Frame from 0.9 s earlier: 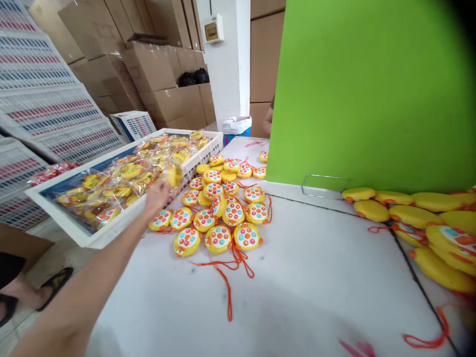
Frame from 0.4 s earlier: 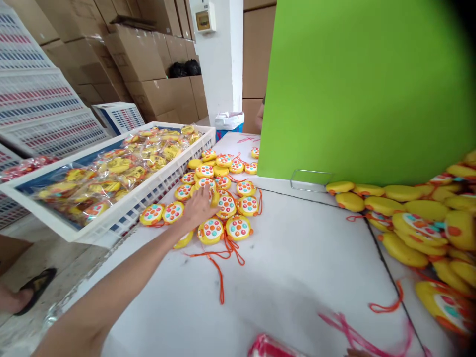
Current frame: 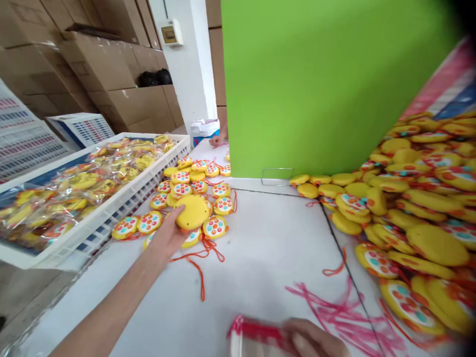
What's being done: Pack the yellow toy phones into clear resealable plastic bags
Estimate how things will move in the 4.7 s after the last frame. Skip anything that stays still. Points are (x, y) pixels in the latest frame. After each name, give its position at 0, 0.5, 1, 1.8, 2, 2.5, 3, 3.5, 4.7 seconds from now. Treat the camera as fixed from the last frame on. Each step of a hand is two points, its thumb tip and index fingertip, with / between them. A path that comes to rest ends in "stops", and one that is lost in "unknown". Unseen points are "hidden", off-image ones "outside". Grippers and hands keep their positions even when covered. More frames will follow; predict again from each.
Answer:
yellow toy phone with orange strap: (193, 211) (272, 307) (334, 303) outside outside outside outside outside outside
clear resealable bag with printed label: (257, 344) outside outside outside outside outside outside outside outside
left hand: (187, 208)/(190, 204) (271, 355)/(276, 348) outside outside outside outside/(246, 356) outside outside outside

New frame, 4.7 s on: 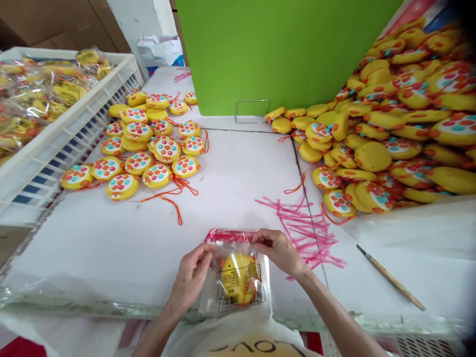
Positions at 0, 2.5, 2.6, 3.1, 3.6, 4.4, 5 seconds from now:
yellow toy phone with orange strap: (122, 185) (268, 202) (271, 203) (261, 240) (255, 272) (242, 256) (247, 295)
clear resealable bag with printed label: hidden (246, 273) (246, 273) (246, 273) (246, 273) (240, 279) (236, 286)
left hand: (215, 252)/(217, 253) (248, 268)/(245, 262) (250, 267)/(251, 253) (242, 264)/(243, 258) (243, 266)/(248, 256) (218, 249)/(219, 249) (217, 252)/(217, 247)
right hand: (257, 245)/(255, 248) (278, 209)/(279, 197) (276, 210)/(281, 195) (271, 246)/(270, 232) (273, 280)/(261, 256) (259, 259)/(249, 238) (244, 271)/(253, 285)

